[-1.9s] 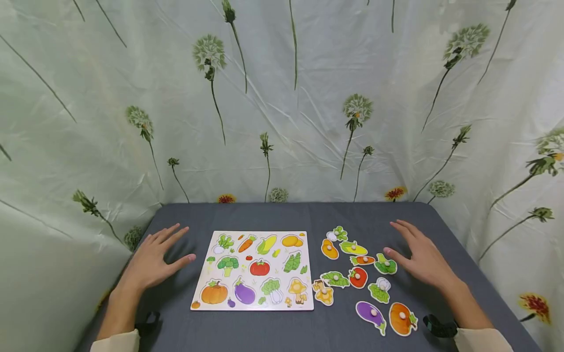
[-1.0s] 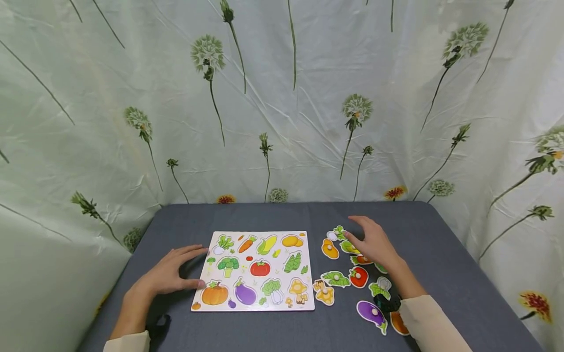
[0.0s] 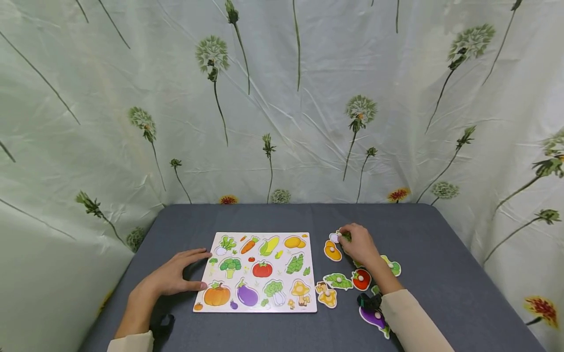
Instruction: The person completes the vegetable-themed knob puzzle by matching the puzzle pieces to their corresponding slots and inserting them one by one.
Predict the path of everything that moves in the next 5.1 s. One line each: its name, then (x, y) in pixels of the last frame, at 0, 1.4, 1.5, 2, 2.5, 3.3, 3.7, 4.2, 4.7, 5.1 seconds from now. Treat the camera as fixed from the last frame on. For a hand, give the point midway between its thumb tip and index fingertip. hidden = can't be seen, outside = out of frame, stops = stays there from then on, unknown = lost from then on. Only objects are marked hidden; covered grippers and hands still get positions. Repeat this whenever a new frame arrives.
white radish puzzle piece: (338, 236) (318, 228) (313, 229) (293, 229) (270, 233) (246, 241) (235, 243) (225, 246) stops
right hand: (336, 237) (317, 230) (313, 230) (291, 231) (267, 236) (241, 242) (231, 245) (222, 246) stops

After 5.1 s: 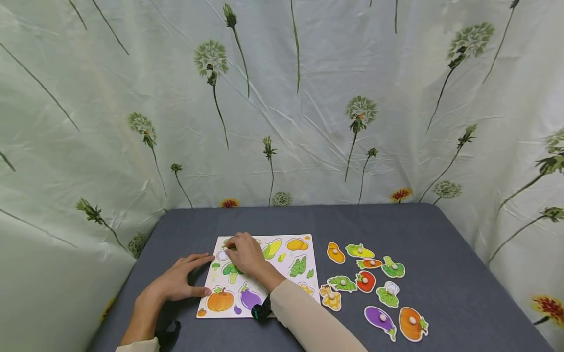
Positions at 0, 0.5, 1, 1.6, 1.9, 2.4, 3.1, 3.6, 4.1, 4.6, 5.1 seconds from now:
orange carrot puzzle piece: (369, 263) (369, 263) (369, 263) (369, 263) (369, 263) (369, 263) (369, 263) (367, 263) (367, 262) (367, 258) (354, 242)
right hand: (221, 251) (221, 252) (225, 253) (275, 237) (305, 235) (343, 245) (368, 259) (370, 265) (370, 265) (367, 261) (353, 248)

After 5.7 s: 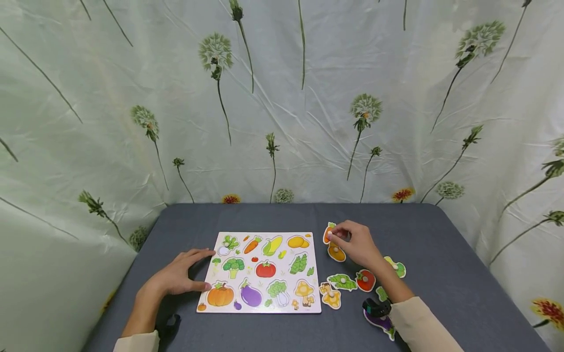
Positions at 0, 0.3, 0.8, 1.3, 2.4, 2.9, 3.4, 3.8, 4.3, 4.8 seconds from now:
orange carrot puzzle piece: (330, 233) (318, 233) (299, 233) (282, 232) (252, 245) stops
right hand: (328, 238) (315, 238) (296, 237) (278, 236) (249, 244) (246, 245) (246, 247) (246, 248) (246, 248) (256, 247)

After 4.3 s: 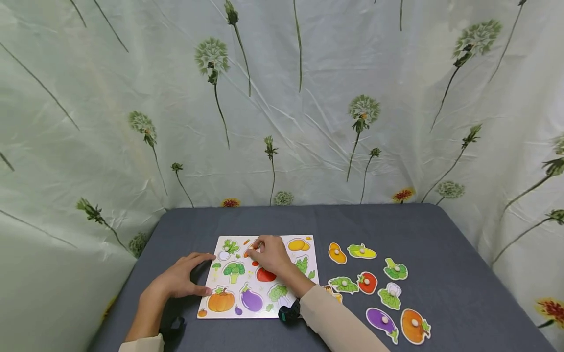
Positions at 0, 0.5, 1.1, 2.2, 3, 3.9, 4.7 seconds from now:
yellow and green corn puzzle piece: (362, 251) (362, 251) (362, 251) (362, 251) (362, 252) (361, 248) (351, 239)
right hand: (246, 252) (256, 251) (277, 248) (350, 249) (362, 254) (362, 250) (351, 241)

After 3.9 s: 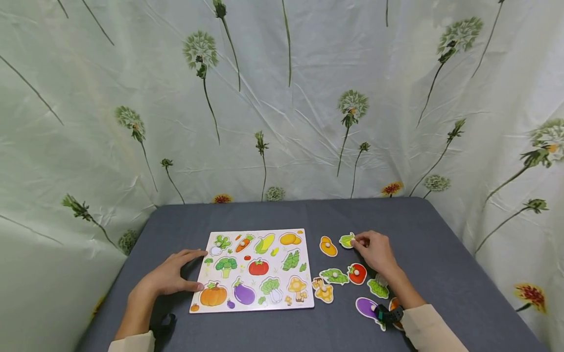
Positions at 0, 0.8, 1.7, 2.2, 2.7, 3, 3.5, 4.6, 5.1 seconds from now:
yellow and green corn puzzle piece: (351, 241) (341, 232) (314, 227) (297, 231) (286, 234) (276, 236) (267, 240) stops
right hand: (352, 243) (341, 234) (313, 228) (296, 231) (283, 234) (274, 235) (264, 239) (261, 245) (263, 244)

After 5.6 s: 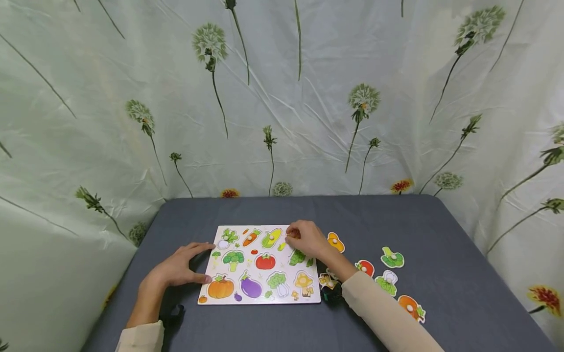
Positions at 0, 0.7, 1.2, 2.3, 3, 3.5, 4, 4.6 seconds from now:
golden potato puzzle piece: (336, 242) (336, 242) (336, 242) (336, 242) (334, 238) (323, 233) (310, 229) (298, 231)
right hand: (283, 239) (309, 238) (324, 238) (331, 244) (330, 239) (321, 235) (307, 231) (295, 231)

